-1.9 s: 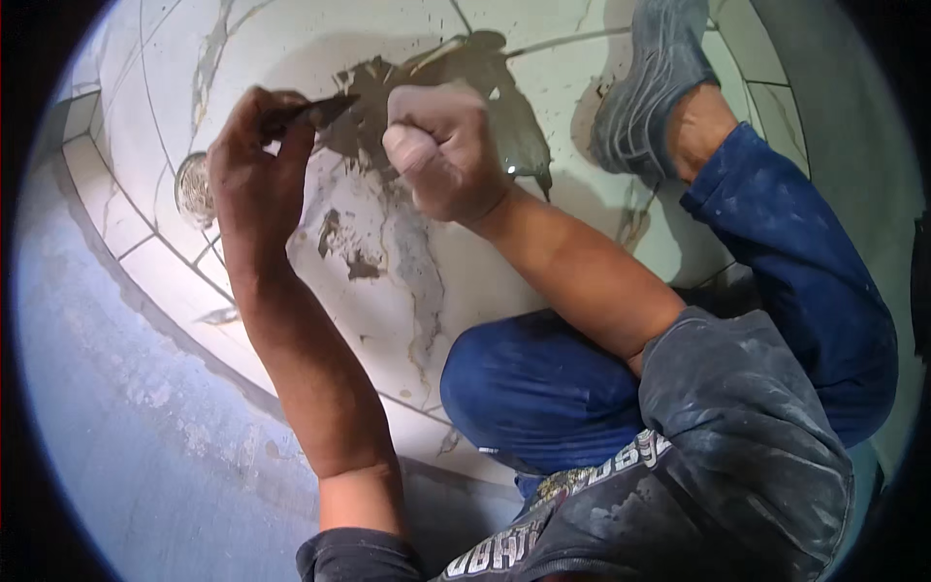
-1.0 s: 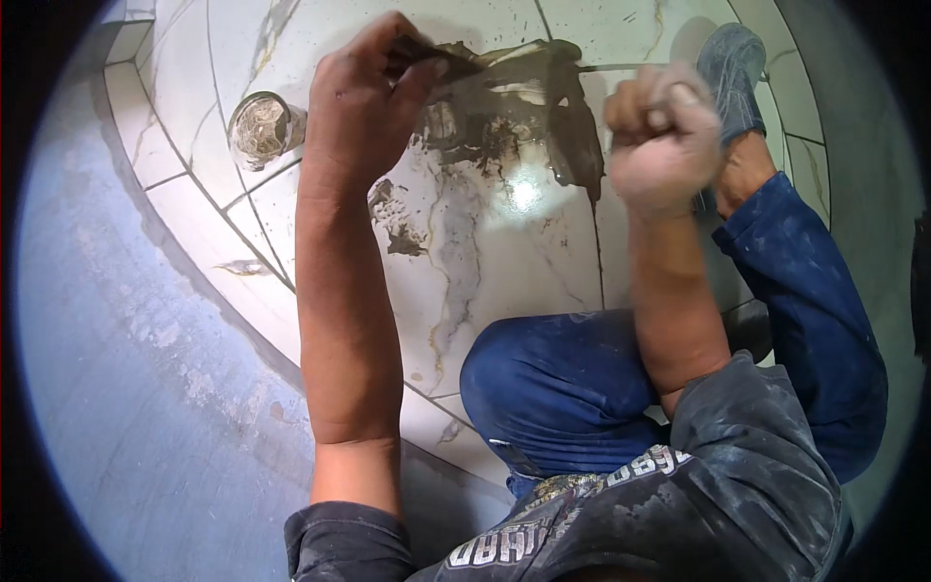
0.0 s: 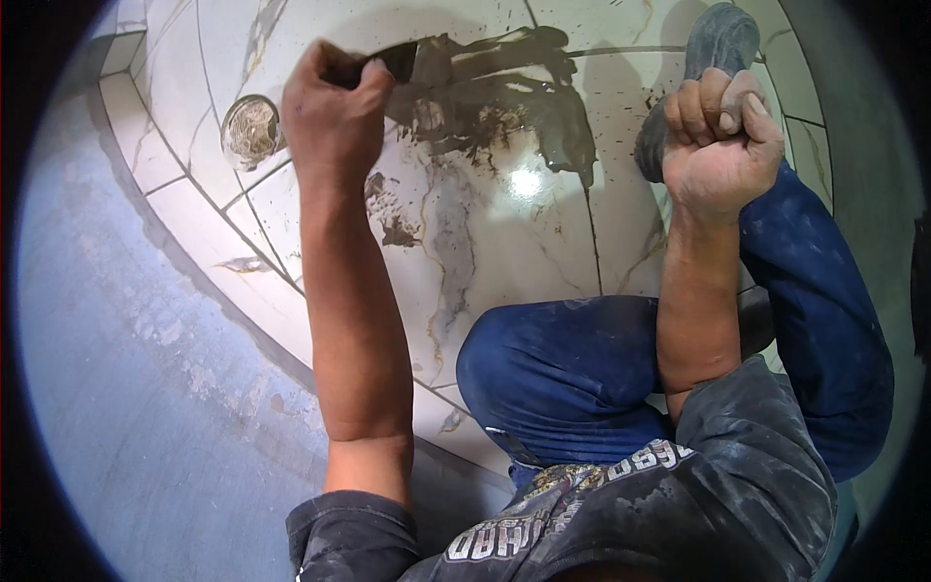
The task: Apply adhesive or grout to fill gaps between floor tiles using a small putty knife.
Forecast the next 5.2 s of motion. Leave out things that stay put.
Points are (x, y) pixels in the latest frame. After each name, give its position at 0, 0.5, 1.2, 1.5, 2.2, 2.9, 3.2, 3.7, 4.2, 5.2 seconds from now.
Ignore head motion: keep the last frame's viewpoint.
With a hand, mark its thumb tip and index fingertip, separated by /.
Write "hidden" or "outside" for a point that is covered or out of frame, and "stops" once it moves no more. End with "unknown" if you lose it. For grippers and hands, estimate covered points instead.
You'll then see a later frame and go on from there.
small dark putty knife: (381, 64) (404, 83) (382, 77) (371, 77) (392, 95) (388, 87) (386, 79) (387, 88) (382, 75) (391, 64)
left hand: (377, 61)/(364, 69) (395, 91)/(389, 85) (387, 86)/(380, 79) (372, 80)/(365, 74) (400, 91)/(390, 85) (393, 91)/(387, 83) (388, 88)/(383, 83) (387, 83)/(380, 76) (384, 81)/(376, 76) (389, 92)/(383, 79)
right hand: (751, 105)/(732, 126) (711, 97)/(696, 121) (494, 95)/(504, 107) (485, 100)/(487, 115) (510, 87)/(507, 111) (480, 89)/(482, 105) (484, 80)/(495, 100) (493, 87)/(492, 105) (490, 76)/(486, 93) (480, 95)/(495, 115)

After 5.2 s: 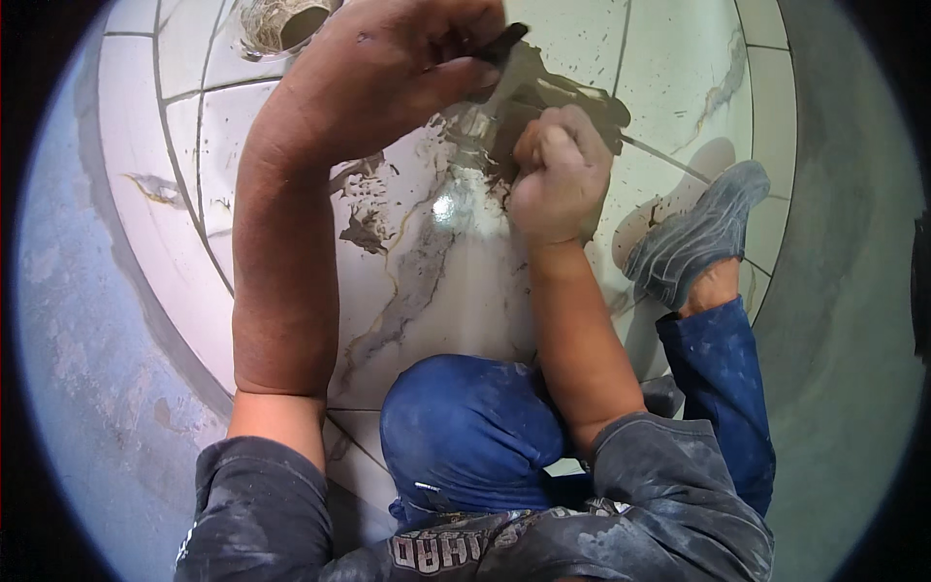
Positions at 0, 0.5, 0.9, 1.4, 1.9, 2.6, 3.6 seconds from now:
left hand: (470, 70)/(477, 53) (508, 46)/(499, 41) (505, 53)/(501, 49) (513, 39)/(504, 43) (499, 54)/(497, 54) (479, 56)/(479, 50) (494, 65)/(480, 66)
right hand: (567, 138)/(555, 161) (625, 163)/(589, 174) (582, 145)/(566, 161) (589, 141)/(571, 155) (573, 131)/(551, 134) (586, 140)/(566, 159) (605, 136)/(592, 162)

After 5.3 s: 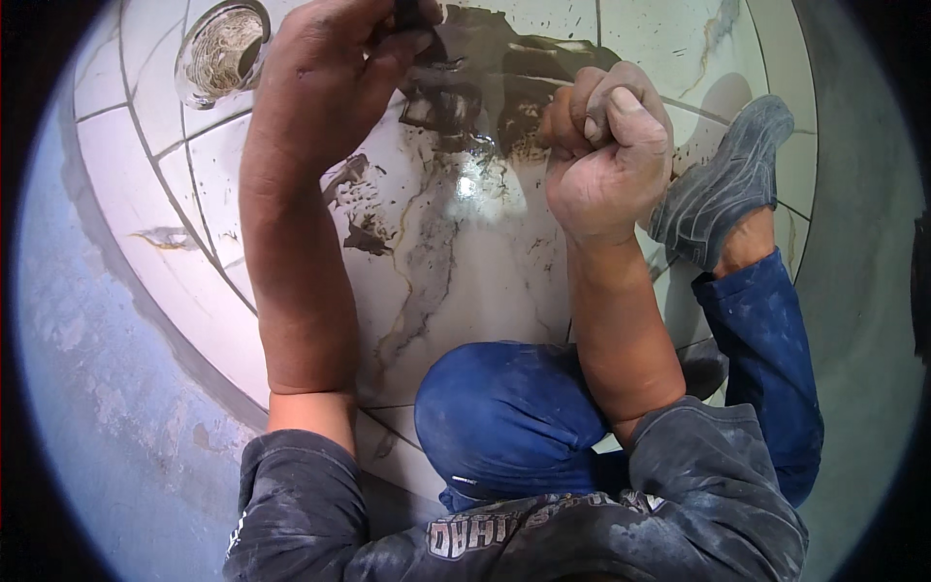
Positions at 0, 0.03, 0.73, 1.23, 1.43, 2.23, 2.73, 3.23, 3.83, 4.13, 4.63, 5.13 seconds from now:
small dark putty knife: (417, 22) (416, 34) (463, 30) (450, 29) (459, 38) (462, 33) (407, 20) (439, 39) (436, 59) (435, 39) (440, 66) (430, 39)
left hand: (433, 25)/(445, 25) (430, 26)/(443, 25) (450, 37)/(454, 39) (445, 36)/(461, 44) (448, 54)/(473, 33) (449, 47)/(467, 28) (404, 18)/outside (425, 26)/(436, 11) (426, 46)/(440, 35) (425, 43)/(434, 27) (428, 56)/(442, 44) (415, 44)/(422, 28)
right hand: (618, 98)/(602, 124) (618, 99)/(602, 125) (622, 97)/(599, 126) (621, 100)/(601, 130) (623, 99)/(606, 128) (629, 103)/(611, 132) (569, 108)/(542, 133) (555, 110)/(537, 124) (553, 106)/(547, 138) (549, 102)/(547, 128) (561, 116)/(547, 150) (553, 125)/(553, 151)

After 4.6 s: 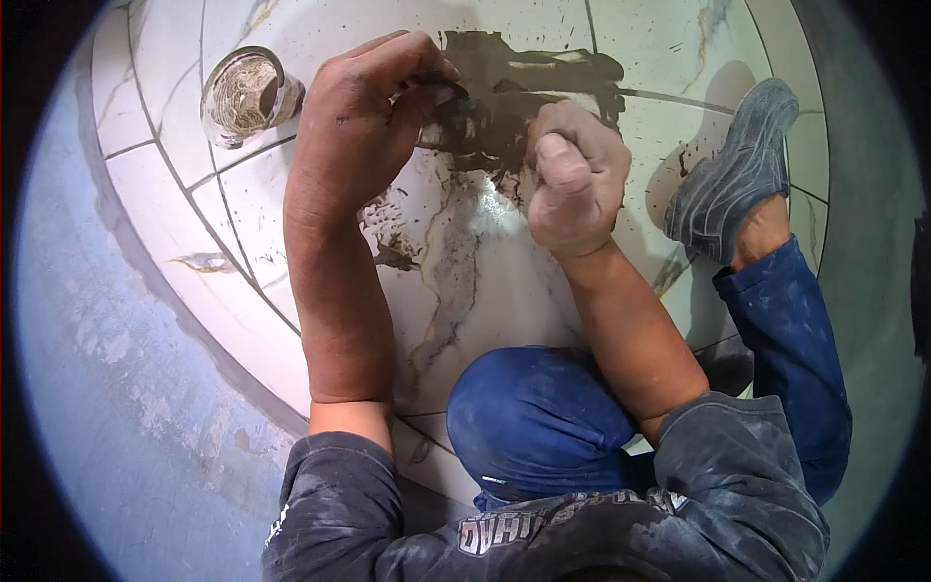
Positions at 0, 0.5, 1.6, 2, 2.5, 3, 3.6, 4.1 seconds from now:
small dark putty knife: (444, 92) (430, 67) (489, 78) (427, 53) (457, 56) (503, 72) (456, 49) (424, 17)
left hand: (432, 83)/(442, 71) (418, 74)/(421, 59) (465, 85)/(482, 66) (424, 74)/(440, 55) (448, 72)/(463, 54) (477, 74)/(499, 57) (452, 71)/(462, 54) (417, 57)/(430, 31)
right hand: (556, 129)/(552, 161) (551, 138)/(557, 161) (559, 110)/(552, 139) (579, 110)/(572, 141) (586, 106)/(580, 138) (599, 104)/(588, 137) (621, 104)/(606, 135) (594, 118)/(581, 142)

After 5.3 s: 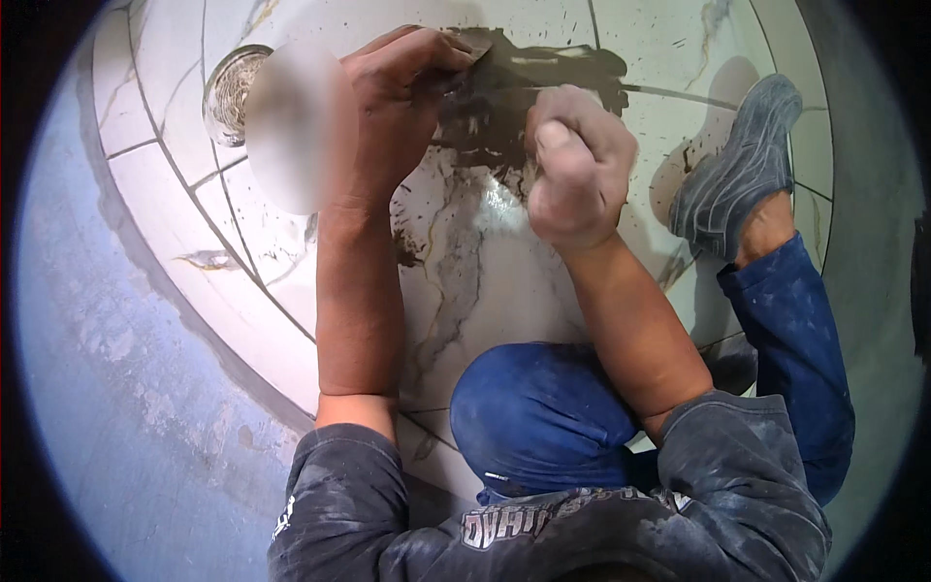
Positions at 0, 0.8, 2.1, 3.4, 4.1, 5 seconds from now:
small dark putty knife: (464, 61) (433, 88) (400, 50) (402, 66) (455, 64) (419, 50)
left hand: (439, 66)/(453, 52) (416, 78)/(426, 66) (416, 73)/(407, 60) (415, 69)/(407, 55) (463, 68)/(460, 57) (417, 57)/(417, 46)
right hand: (544, 128)/(551, 156) (569, 82)/(551, 105) (557, 94)/(553, 113) (555, 99)/(554, 124) (567, 107)/(558, 131) (560, 104)/(551, 123)

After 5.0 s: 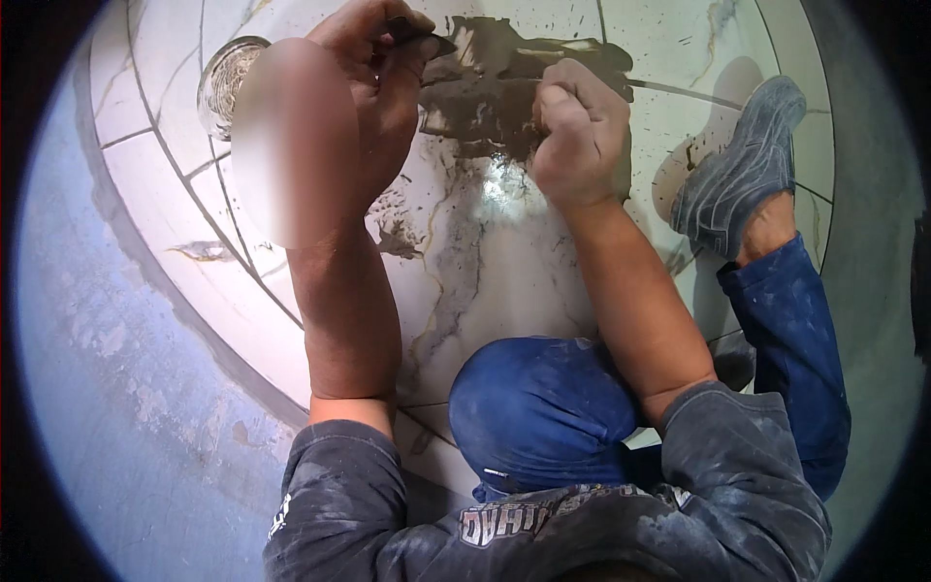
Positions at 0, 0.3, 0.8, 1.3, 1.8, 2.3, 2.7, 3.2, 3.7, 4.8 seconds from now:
small dark putty knife: (423, 41) (427, 43) (418, 54) (413, 52) (412, 46) (387, 66) (406, 64) (409, 66) (414, 61) (411, 51)
left hand: (421, 48)/(421, 37) (424, 48)/(418, 36) (418, 44)/(413, 30) (422, 48)/(414, 36) (412, 52)/(404, 40) (385, 58)/(382, 44) (389, 58)/(388, 46) (401, 62)/(395, 46) (401, 57)/(398, 42) (416, 52)/(409, 41)
right hand: (567, 101)/(556, 119) (559, 102)/(548, 124) (566, 90)/(549, 114) (567, 89)/(561, 113) (563, 102)/(549, 122) (517, 121)/(521, 137) (548, 123)/(544, 145) (542, 83)/(540, 113) (519, 90)/(519, 115) (540, 120)/(532, 140)

